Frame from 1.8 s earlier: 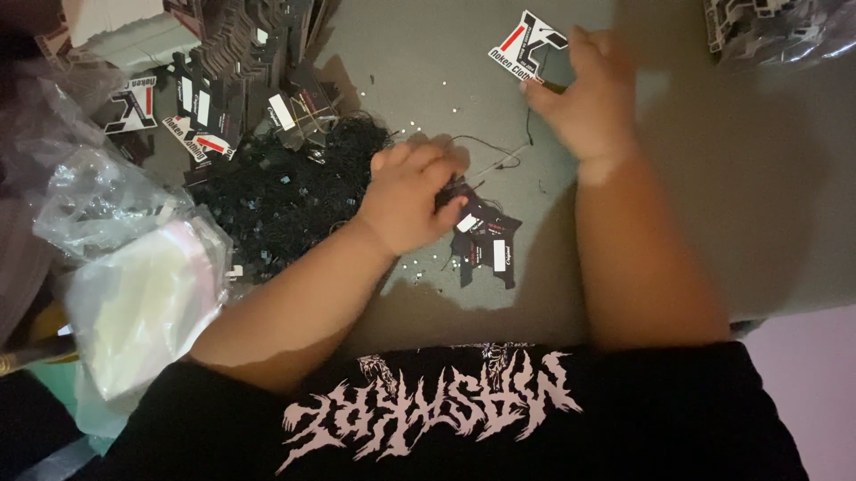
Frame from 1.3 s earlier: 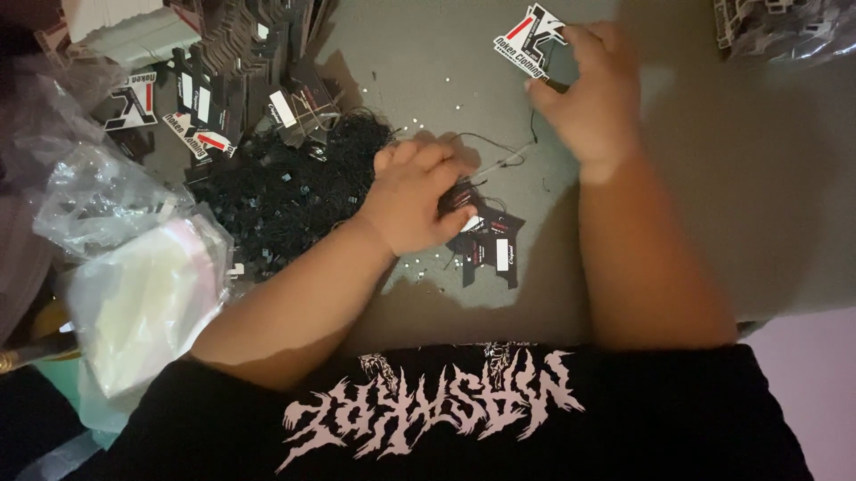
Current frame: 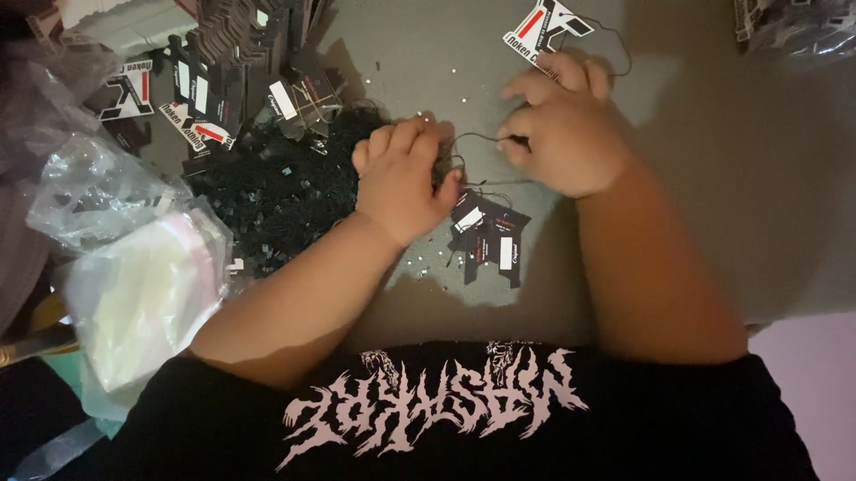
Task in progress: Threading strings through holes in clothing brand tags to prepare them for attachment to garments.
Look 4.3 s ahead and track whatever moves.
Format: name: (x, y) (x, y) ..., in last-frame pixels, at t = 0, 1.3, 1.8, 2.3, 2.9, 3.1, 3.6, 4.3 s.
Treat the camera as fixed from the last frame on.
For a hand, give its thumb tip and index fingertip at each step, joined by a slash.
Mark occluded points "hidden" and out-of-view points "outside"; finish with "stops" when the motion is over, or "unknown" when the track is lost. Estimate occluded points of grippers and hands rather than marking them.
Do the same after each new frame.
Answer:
Noken Clothing die-cut tag: (492, 244) (492, 244) (492, 244) (492, 244) (492, 244) (493, 238) (486, 235) (469, 163)
Noken Clothing die-cut tag: hidden hidden hidden hidden hidden hidden (507, 244) (504, 178)
thin black tag string: (475, 135) (479, 120) (495, 162) (469, 169) (489, 124) (484, 134) (481, 146) (492, 116)
thin clear plastic strip: (500, 183) (500, 183) (500, 183) (500, 183) (500, 183) (511, 202) hidden hidden
left hand: (454, 178)/(444, 134) (437, 156)/(446, 170) (455, 158)/(462, 168) (462, 167)/(459, 176) (485, 232)/(473, 191) (482, 221)/(470, 198) (484, 269)/(492, 193) (465, 178)/(457, 128)
right hand: (502, 146)/(505, 143) (519, 96)/(527, 102) (555, 122)/(571, 117) (476, 175)/(471, 168) (493, 133)/(492, 131) (492, 134)/(493, 134) (486, 152)/(486, 142) (501, 116)/(502, 126)

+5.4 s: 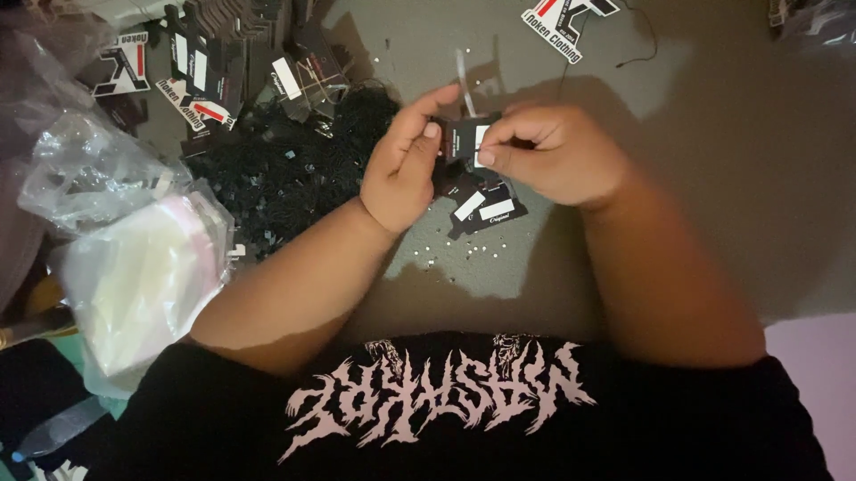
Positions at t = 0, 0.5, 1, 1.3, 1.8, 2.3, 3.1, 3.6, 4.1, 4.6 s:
Noken Clothing die-cut tag: (471, 142) (515, 85) (499, 98) (481, 117) (470, 131) (471, 129) (472, 135) (480, 128) (475, 133) (509, 96)
thin black tag string: (481, 150) (530, 86) (520, 112) (494, 129) (490, 130) (491, 129) (491, 140) (521, 148) (532, 162) (545, 132)
thin clear plastic strip: (464, 83) (543, 35) (533, 42) (512, 63) (533, 74) (541, 72) (508, 62) stops
left hand: (432, 125)/(450, 92) (414, 127)/(440, 114) (443, 132)/(443, 103) (447, 129)/(453, 113) (438, 137)/(453, 115) (440, 135)/(452, 113) (443, 136)/(455, 122) (450, 139)/(452, 160) (442, 139)/(438, 127) (463, 150)/(440, 102)
right hand: (483, 153)/(485, 156) (537, 88)/(536, 102) (522, 106)/(524, 114) (493, 128)/(500, 141) (492, 128)/(496, 132) (494, 128)/(496, 130) (488, 142)/(491, 149) (510, 130)/(512, 132) (501, 130)/(505, 131) (547, 87)/(551, 93)

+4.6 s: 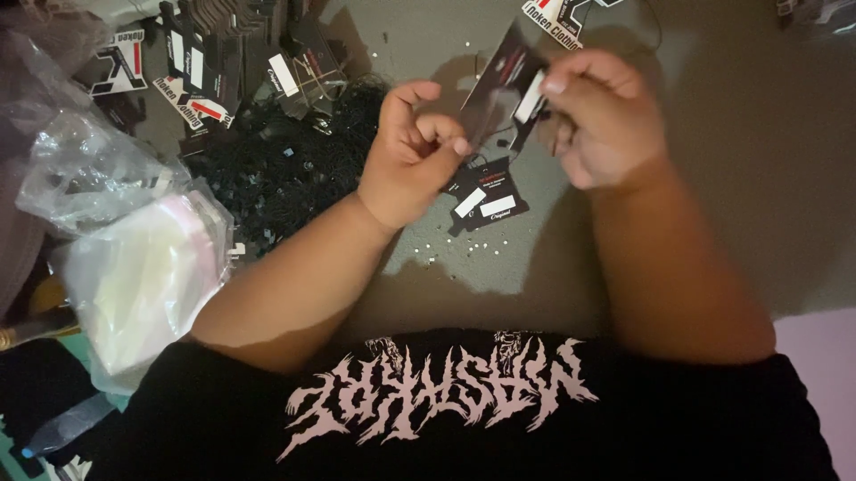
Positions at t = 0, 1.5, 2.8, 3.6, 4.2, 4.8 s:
Noken Clothing die-cut tag: (508, 91) (464, 121) (474, 138) (490, 90) (533, 38) (458, 135)
thin black tag string: (546, 127) (478, 133) (478, 135) (478, 128) (496, 112) (476, 140)
left hand: (463, 146)/(439, 97) (454, 134)/(449, 133) (464, 139)/(467, 139) (452, 160)/(452, 170) (473, 210)/(475, 207) (458, 146)/(464, 125)
right hand: (547, 81)/(552, 87) (482, 125)/(482, 129) (478, 136)/(471, 137) (523, 83)/(516, 74) (585, 37)/(574, 45) (489, 124)/(474, 123)

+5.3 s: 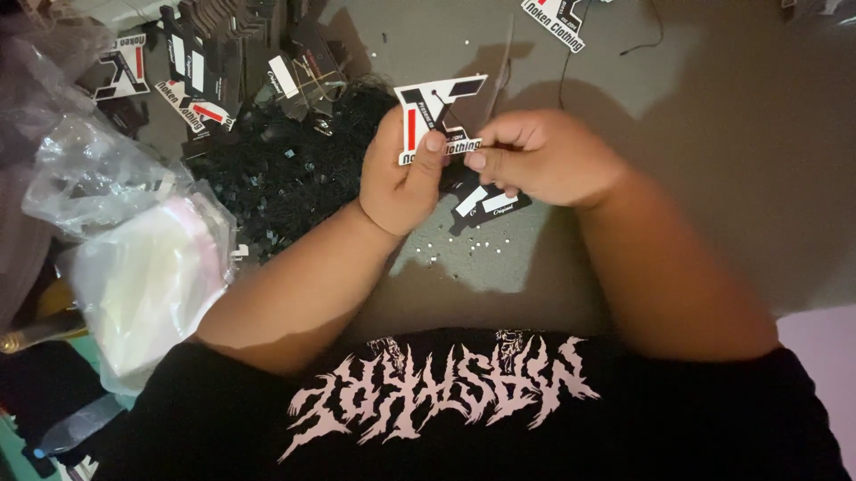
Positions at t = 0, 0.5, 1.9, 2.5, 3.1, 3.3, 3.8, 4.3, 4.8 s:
Noken Clothing die-cut tag: (436, 123) (451, 128) (530, 23) (536, 19) stops
Noken Clothing die-cut tag: (499, 199) (499, 199) (499, 199) (473, 196) (465, 207) (469, 201) (457, 191) (452, 183) (448, 134)
thin black tag string: (468, 144) (540, 107) (497, 79) (614, 59) stops
thin black tag string: (496, 133) (496, 133) (496, 133) (496, 133) (472, 112) (471, 116) (451, 136) (472, 138) (463, 125)
left hand: (430, 131)/(434, 119) (445, 134)/(450, 134) (467, 152)/(469, 128) (484, 205)/(497, 169) (485, 201)/(493, 179) (486, 210)/(497, 165) (476, 164)/(469, 175) (468, 156)/(467, 160) (467, 151)/(468, 117)
right hand: (482, 159)/(482, 159) (627, 53)/(628, 57) (536, 73)/(585, 17) (566, 51)/outside (498, 149)/(496, 144) (512, 147)/(514, 145) (485, 124)/(489, 122) (551, 103)/(569, 95) (480, 140)/(503, 149)

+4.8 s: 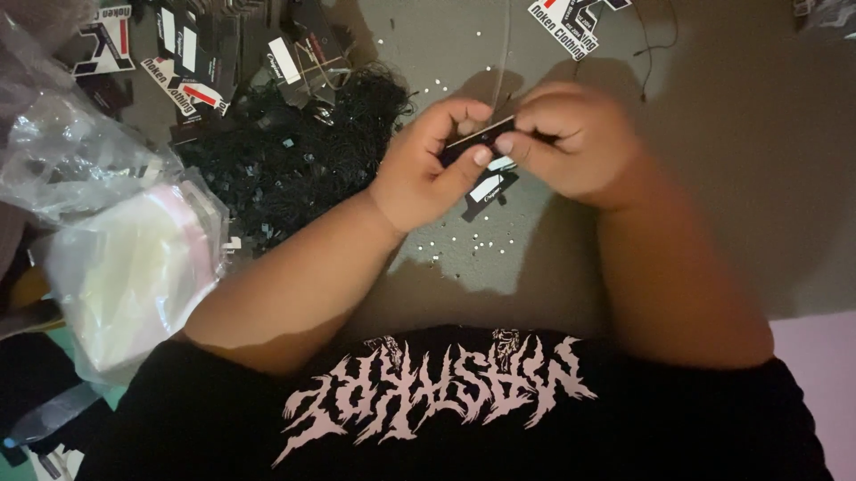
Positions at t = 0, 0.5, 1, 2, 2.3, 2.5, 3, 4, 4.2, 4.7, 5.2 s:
Noken Clothing die-cut tag: (481, 138) (511, 112) (486, 137) (486, 139) (483, 155) (482, 157) (491, 173) (493, 131) (495, 130) stops
thin black tag string: (508, 131) (533, 101) (506, 129) (500, 137) (508, 145) (516, 131) (516, 140) (508, 128) stops
left hand: (481, 150)/(483, 115) (473, 133)/(471, 140) (484, 150)/(488, 130) (482, 139)/(476, 142) (473, 132)/(465, 133) (462, 127)/(457, 124) (471, 134)/(481, 143) (483, 144)/(483, 119) (485, 150)/(486, 118) (489, 154)/(492, 128) (488, 151)/(491, 124)
right hand: (497, 140)/(519, 150) (531, 101)/(542, 116) (505, 128)/(514, 130) (500, 139)/(515, 145) (503, 147)/(513, 147) (512, 132)/(520, 138) (512, 145)/(513, 149) (514, 136)/(525, 149) (514, 132)/(519, 140) (513, 134)/(520, 140) (510, 138)/(510, 140)

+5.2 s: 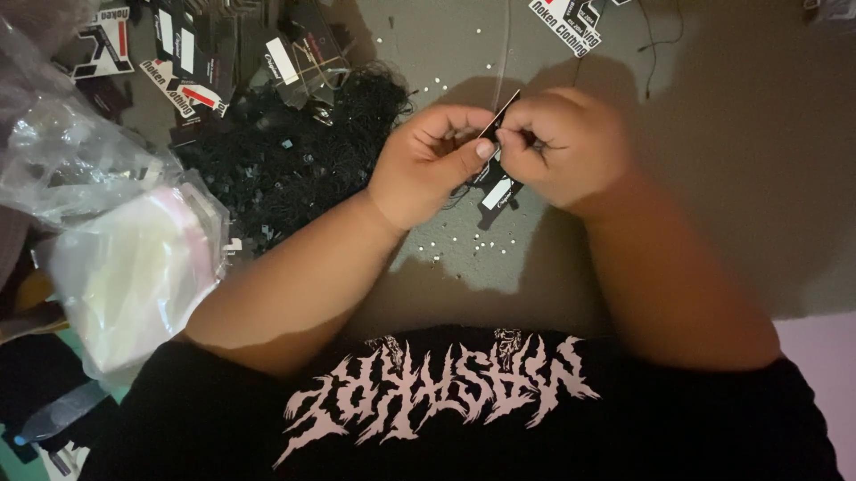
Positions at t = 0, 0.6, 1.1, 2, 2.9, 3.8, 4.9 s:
Noken Clothing die-cut tag: (499, 123) (497, 127) (487, 133) (502, 117) (651, 12) (476, 128) (497, 136)
thin black tag string: (500, 131) (501, 130) (494, 128) (493, 134) (564, 106) (522, 106) (592, 81)
left hand: (489, 150)/(492, 123) (484, 142)/(489, 124) (475, 137)/(493, 113) (481, 141)/(483, 149) (493, 190)/(496, 196) (470, 130)/(473, 139) (478, 133)/(473, 149)
right hand: (511, 137)/(511, 139) (512, 137)/(515, 142) (503, 132)/(507, 137) (503, 142)/(503, 133) (631, 5)/(639, 0) (518, 113)/(521, 125) (667, 45)/(690, 61)

